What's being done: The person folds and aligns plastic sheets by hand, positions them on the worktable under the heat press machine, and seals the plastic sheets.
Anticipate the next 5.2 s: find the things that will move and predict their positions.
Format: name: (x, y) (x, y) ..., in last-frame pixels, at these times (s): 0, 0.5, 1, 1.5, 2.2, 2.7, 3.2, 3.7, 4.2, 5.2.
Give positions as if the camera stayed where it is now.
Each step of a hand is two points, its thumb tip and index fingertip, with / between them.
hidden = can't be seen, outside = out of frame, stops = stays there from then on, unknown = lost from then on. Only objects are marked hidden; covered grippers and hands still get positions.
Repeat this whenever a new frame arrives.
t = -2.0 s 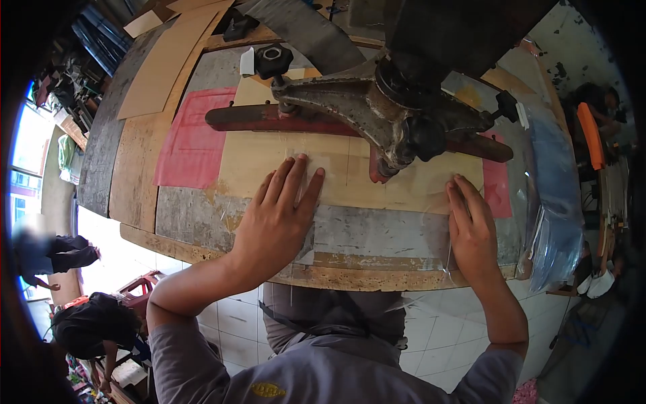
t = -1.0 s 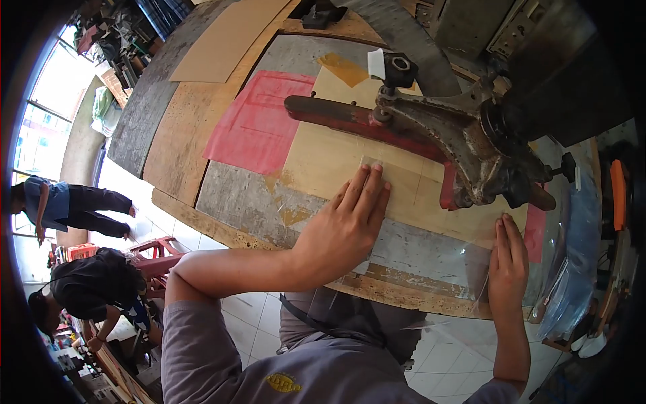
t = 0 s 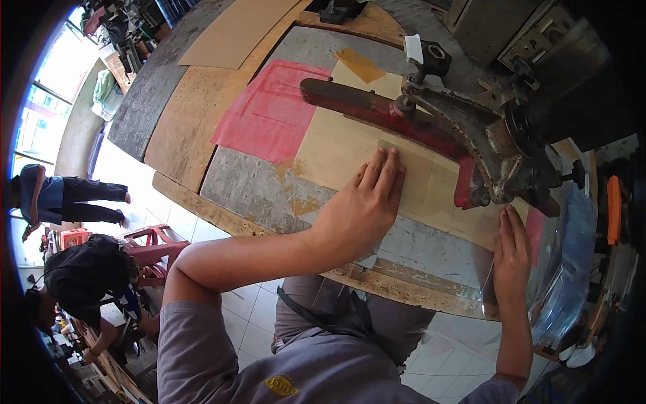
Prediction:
clear plastic sheet: (424, 244) (426, 240) (427, 238) (435, 236) (436, 238) (436, 242) (440, 255) (440, 268) (437, 267) (406, 373)
right hand: (502, 236)/(504, 212) (507, 235)/(508, 212) (507, 234)/(507, 213) (503, 236)/(506, 219) (509, 233)/(509, 220) (523, 234)/(520, 224) (520, 272)/(520, 262) (530, 281)/(532, 271) (515, 280)/(528, 252) (437, 370)/(444, 364)

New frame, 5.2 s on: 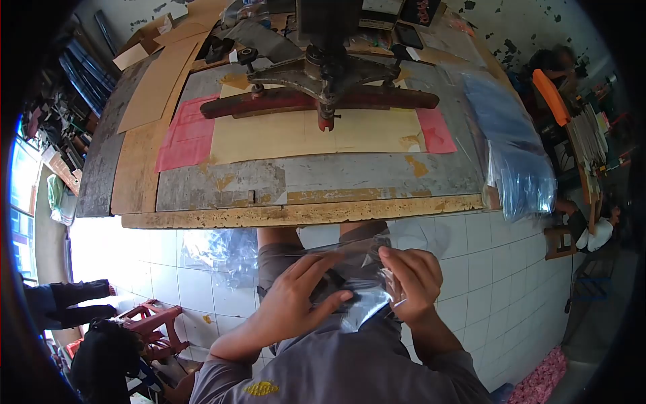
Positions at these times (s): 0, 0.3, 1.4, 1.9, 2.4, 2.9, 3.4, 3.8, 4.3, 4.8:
clear plastic sheet: (353, 275) (355, 273) (351, 269) (353, 269) (355, 264) (354, 261) (355, 262) (356, 262) (351, 264) (366, 265)
left hand: (350, 297)/(344, 263) (341, 265)/(344, 264) (348, 290)/(351, 290) (347, 284)/(352, 291) (349, 279)/(353, 287) (346, 279)/(350, 289) (347, 278)/(350, 289) (349, 281)/(349, 292) (341, 283)/(340, 294) (372, 284)/(369, 281)
right hand: (389, 265)/(383, 249) (364, 304)/(358, 260) (400, 199)/(413, 160) (394, 212)/(410, 164) (397, 210)/(416, 162) (405, 233)/(414, 182) (390, 239)/(405, 183) (386, 212)/(409, 164) (394, 207)/(414, 167) (374, 316)/(365, 238)

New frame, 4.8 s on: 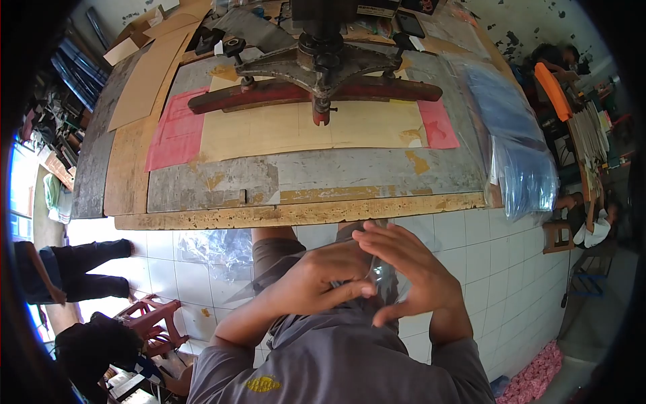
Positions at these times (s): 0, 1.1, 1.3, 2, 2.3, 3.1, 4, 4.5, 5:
clear plastic sheet: (363, 271) (362, 279) (363, 279) (375, 266) (371, 259) (358, 217) (333, 187) (329, 163) (329, 157)
left hand: (370, 292)/(366, 288) (381, 256)/(389, 243) (387, 253)/(387, 238) (332, 255)/(321, 220) (302, 241)/(295, 217) (263, 185)/(262, 171) (264, 138)/(252, 129) (257, 137)/(263, 124) (285, 161)/(275, 113)
right hand: (372, 324)/(363, 244) (389, 254)/(391, 231) (395, 246)/(395, 231) (461, 216)/(454, 211) (479, 201)/(472, 197) (461, 170)/(452, 168) (408, 120)/(408, 119) (400, 117)/(397, 110) (396, 152)/(389, 111)

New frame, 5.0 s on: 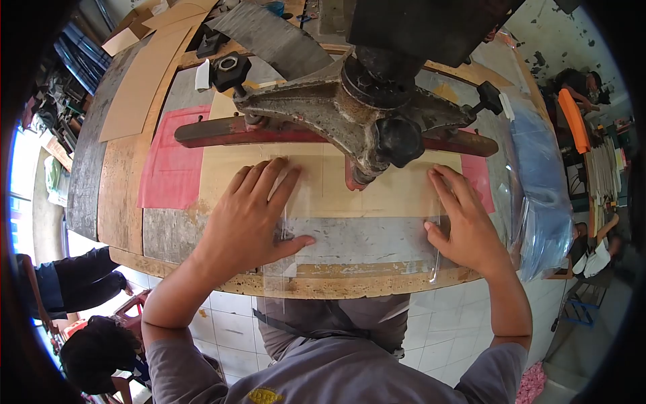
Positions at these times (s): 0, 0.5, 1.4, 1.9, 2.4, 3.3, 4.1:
left hand: (305, 230)/(295, 168) (293, 205)/(287, 181) (283, 208)/(290, 172) (281, 209)/(290, 172) (283, 210)/(287, 174) (282, 218)/(288, 173) (280, 211)/(285, 171)
right hand: (433, 224)/(435, 174) (433, 220)/(436, 173) (442, 200)/(436, 175) stops

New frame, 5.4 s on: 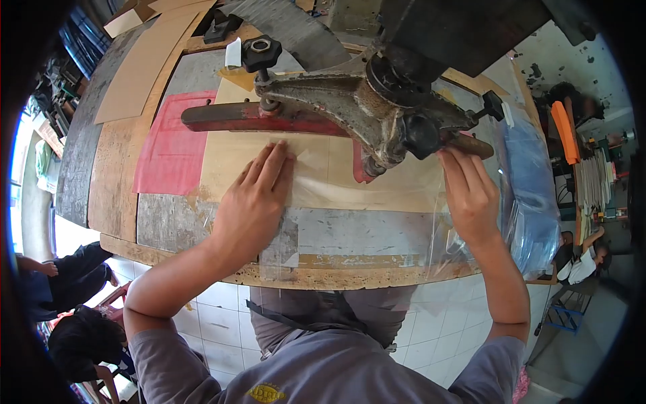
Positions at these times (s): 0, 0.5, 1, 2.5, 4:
right hand: (449, 175)/(444, 151) (435, 190)/(432, 172) (437, 195)/(432, 169) (442, 182)/(438, 157) (437, 192)/(434, 164)

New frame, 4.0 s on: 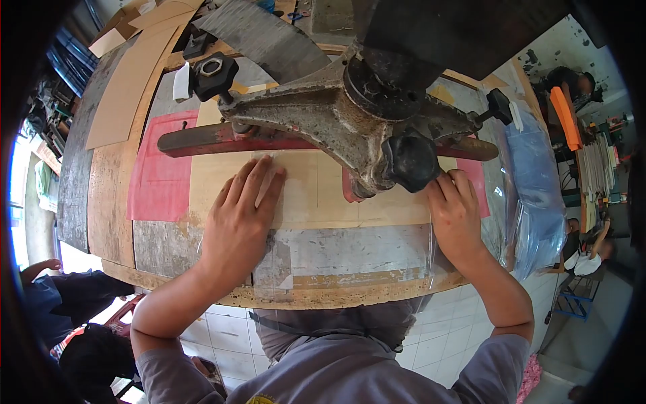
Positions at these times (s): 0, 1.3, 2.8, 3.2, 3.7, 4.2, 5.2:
clear plastic sheet: (347, 238) (338, 237) (340, 236) (339, 234) (340, 235) (346, 237) (367, 279)
left hand: (264, 207)/(278, 169) (267, 223)/(270, 179) (268, 216)/(270, 176) (267, 215)/(270, 176) (265, 210)/(273, 175) (282, 212)/(284, 178) (311, 273)/(303, 215)
right hand: (435, 201)/(431, 171) (435, 196)/(432, 183) (435, 198)/(434, 187) (436, 198)/(431, 180) (435, 196)/(429, 170) (430, 196)/(427, 173) (476, 236)/(476, 218)

